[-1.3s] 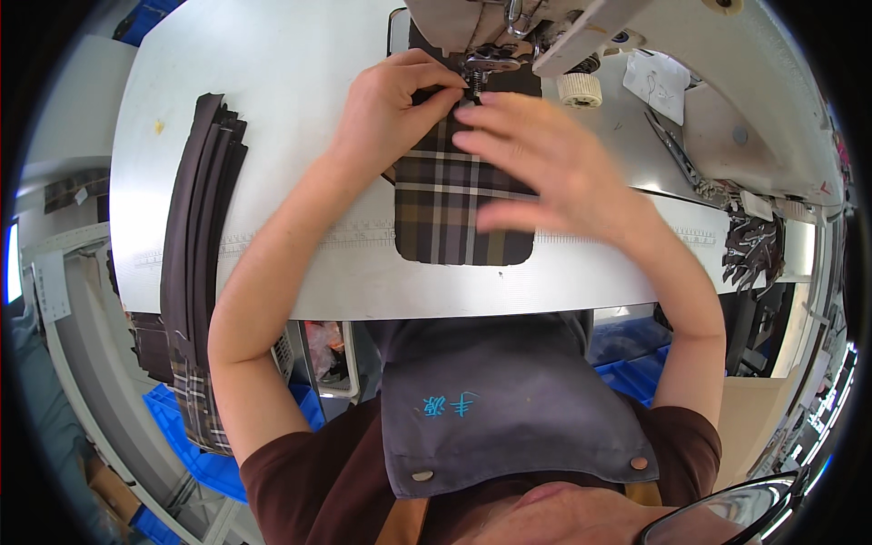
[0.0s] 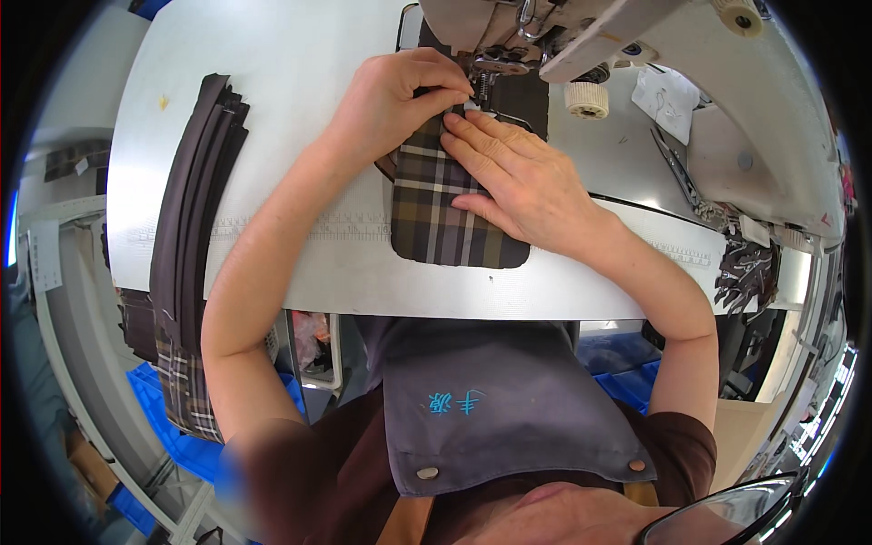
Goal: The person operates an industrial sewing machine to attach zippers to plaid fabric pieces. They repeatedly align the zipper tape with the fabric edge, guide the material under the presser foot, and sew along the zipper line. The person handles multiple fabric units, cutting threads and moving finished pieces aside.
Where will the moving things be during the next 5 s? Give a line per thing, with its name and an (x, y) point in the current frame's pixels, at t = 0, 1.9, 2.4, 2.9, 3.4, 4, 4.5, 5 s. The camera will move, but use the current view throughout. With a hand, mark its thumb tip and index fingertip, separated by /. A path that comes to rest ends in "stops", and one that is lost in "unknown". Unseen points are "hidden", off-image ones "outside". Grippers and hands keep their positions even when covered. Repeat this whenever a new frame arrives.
plaid panel with dark lining and sewn zipper: (447, 170) (470, 143) (469, 142) (469, 142) (470, 142) (464, 93) (378, 199) (374, 202)
metal thread snips: (672, 161) (672, 161) (672, 161) (672, 161) (672, 161) (665, 148) (645, 201) (454, 222)
left hand: (455, 95)/(461, 86) (435, 92)/(462, 84) (433, 91)/(463, 84) (433, 90)/(460, 83) (432, 92)/(457, 88) (436, 97)/(443, 89) (393, 298)/(389, 298) (400, 294)/(401, 291)

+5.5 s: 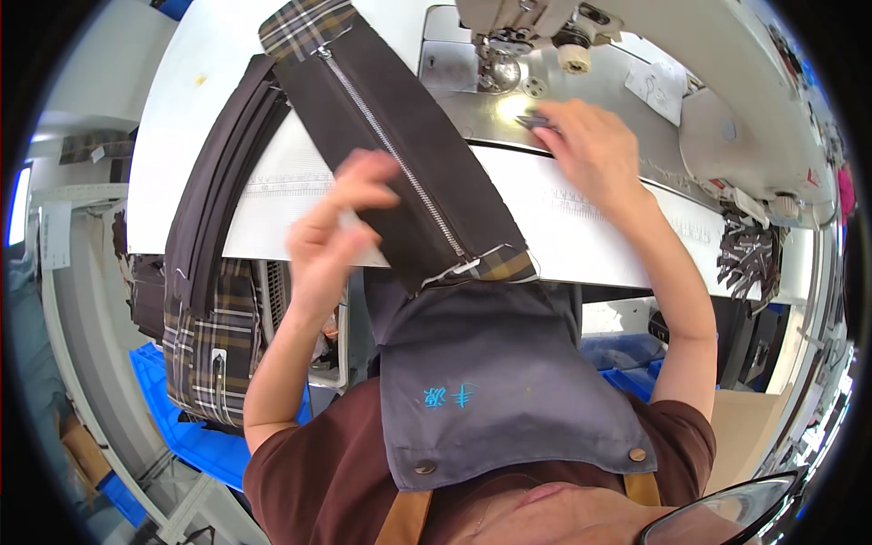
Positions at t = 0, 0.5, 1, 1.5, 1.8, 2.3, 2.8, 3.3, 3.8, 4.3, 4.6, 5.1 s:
plaid panel with dark lining and sewn zipper: (398, 157) (387, 163) (241, 440) (192, 430) (192, 430) (192, 430) hidden hidden hidden hidden hidden hidden
plaid panel with long slit: (218, 341) (218, 341) (218, 341) (155, 395) (203, 273) (389, 108) (404, 181) (410, 171) (464, 164) (447, 161) (458, 158) (453, 166)
metal thread snips: (537, 123) (671, 170) stops
left hand: (356, 207)/(365, 178) (376, 106)/(352, 116) (183, 393)/(165, 385) (140, 327)/(142, 324) (155, 324)/(139, 317) unknown
right hand: (539, 135)/(542, 107) (487, 227)/(464, 178) (508, 182)/(490, 139) (518, 172)/(503, 135) (494, 201)/(473, 157) (405, 206)/(381, 189) (480, 256)/(467, 182) (478, 168)/(456, 150) (530, 130)/(514, 108) (499, 108)/(485, 91) (522, 118)/(508, 100) (512, 104)/(492, 91)

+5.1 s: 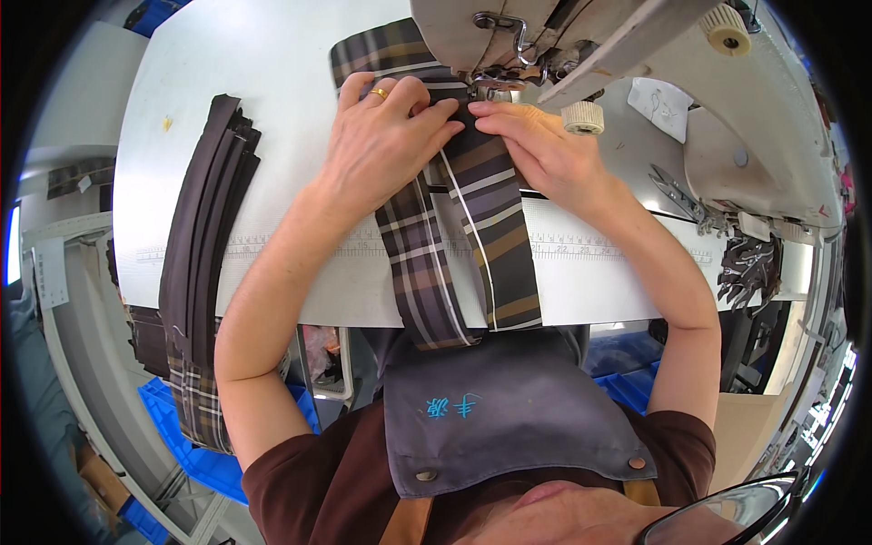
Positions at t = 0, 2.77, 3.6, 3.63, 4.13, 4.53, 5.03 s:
plaid panel with long slit: (443, 188) (460, 192) (467, 188) (479, 194) (466, 207) stops
dark zipper with metal teeth: hidden hidden (722, 269) (717, 272) (562, 264) (510, 253) (496, 218)
left hand: (444, 129)/(447, 109) (441, 153)/(448, 116) (469, 168)/(484, 132) (488, 185)/(508, 147) (510, 360)/(511, 363) (492, 342)/(518, 337) (454, 164)/(463, 149)
right hand: (502, 131)/(480, 121) (592, 156)/(598, 149) (719, 266)/(731, 251) (715, 272)/(729, 262) (594, 213)/(593, 189) (522, 233)/(505, 199) (525, 142)/(501, 121)

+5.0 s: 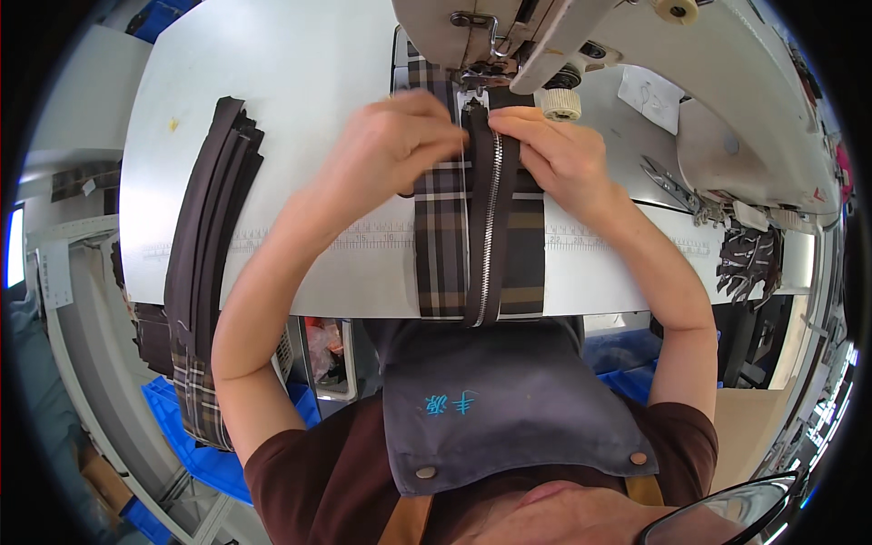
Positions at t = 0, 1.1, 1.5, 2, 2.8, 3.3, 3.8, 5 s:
plaid panel with long slit: (450, 204) (447, 196) (447, 195) (451, 176) (452, 188) (453, 196) (514, 221) (517, 223)
dark brown lining strip: hidden (200, 223) (200, 223) (200, 223) (368, 317) (358, 306) (437, 227) (434, 223)
left hand: (449, 160)/(457, 145) (437, 136)/(457, 120) (439, 136)/(459, 120) (374, 192)/(388, 168) (362, 326)/(370, 300) (340, 278)/(371, 243) (420, 153)/(461, 122) (414, 147)/(462, 117)
right hand: (518, 138)/(493, 117) (498, 143)/(480, 121) (493, 143)/(480, 119) (498, 137)/(488, 113) (495, 135)/(483, 115) (488, 144)/(482, 122) (485, 149)/(480, 124) (487, 151)/(482, 126)

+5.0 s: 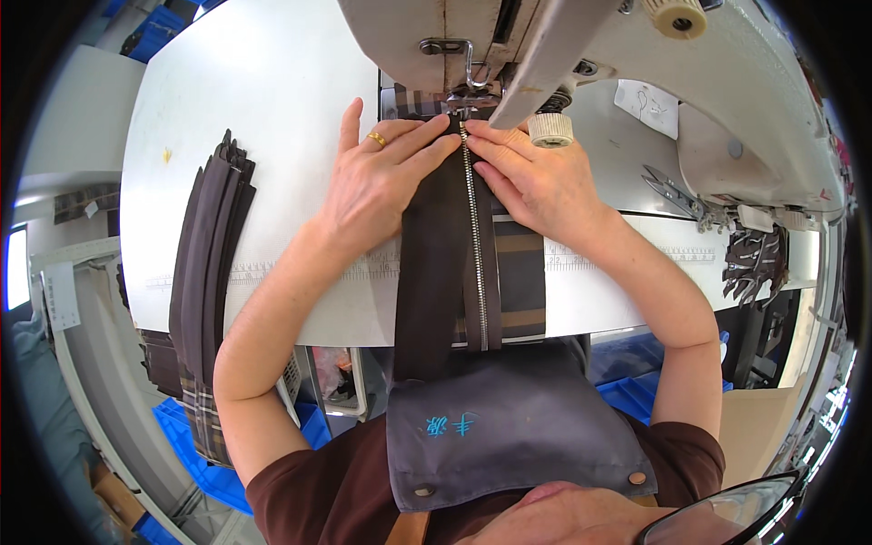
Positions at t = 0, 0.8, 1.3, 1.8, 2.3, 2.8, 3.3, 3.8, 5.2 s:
plaid panel with long slit: (515, 245) (515, 245) (514, 240) (512, 219) (509, 215) (514, 222) (515, 227) (516, 225) (515, 207)
left hand: (407, 170)/(453, 136) (412, 172)/(461, 141) (398, 164)/(460, 129) (409, 170)/(449, 134) (395, 166)/(453, 131) (398, 164)/(459, 128) (409, 164)/(463, 131) (403, 162)/(463, 131) (441, 344)/(451, 307)
right hand: (481, 170)/(474, 144) (473, 178)/(482, 128) (473, 167)/(488, 130) unknown

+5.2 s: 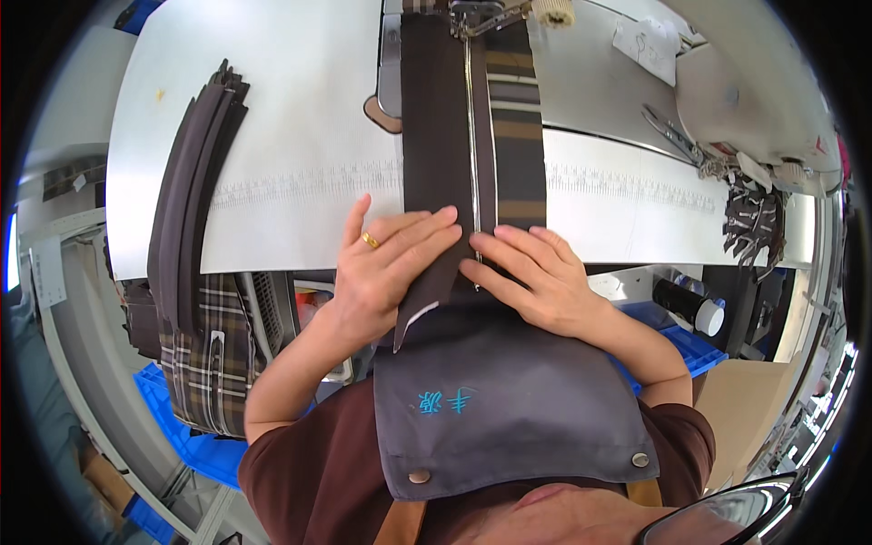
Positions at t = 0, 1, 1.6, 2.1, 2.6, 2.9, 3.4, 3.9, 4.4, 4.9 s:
plaid panel with long slit: (515, 129) (521, 141) (525, 141) (522, 145) (519, 145) (516, 140) (517, 125) (516, 125) (516, 112) (512, 102)
dark zipper with metal teeth: (474, 150) (489, 168) (490, 165) (485, 169) (479, 169) (478, 167) (477, 154) (477, 146) (475, 133) (470, 91)
dark brown lining strip: (436, 163) (437, 174) (439, 172) (438, 179) (441, 174) (440, 173) (446, 183) (439, 161) (440, 141) (437, 117)
left hand: (434, 271)/(446, 230) (433, 258)/(454, 237) (428, 255)/(457, 235) (420, 262)/(456, 234) (425, 260)/(457, 237) (421, 262)/(453, 241) (418, 203)/(441, 175) (444, 119)/(440, 82) (437, 106)/(443, 71) (439, 106)/(445, 69)
right hand: (501, 281)/(477, 262) (497, 276)/(476, 255) (500, 277)/(477, 254) (496, 284)/(485, 272) (485, 292)/(473, 276) (506, 281)/(484, 259) (508, 268)/(477, 241) (503, 277)/(474, 260) (494, 265)/(473, 228) (487, 223)/(470, 182)

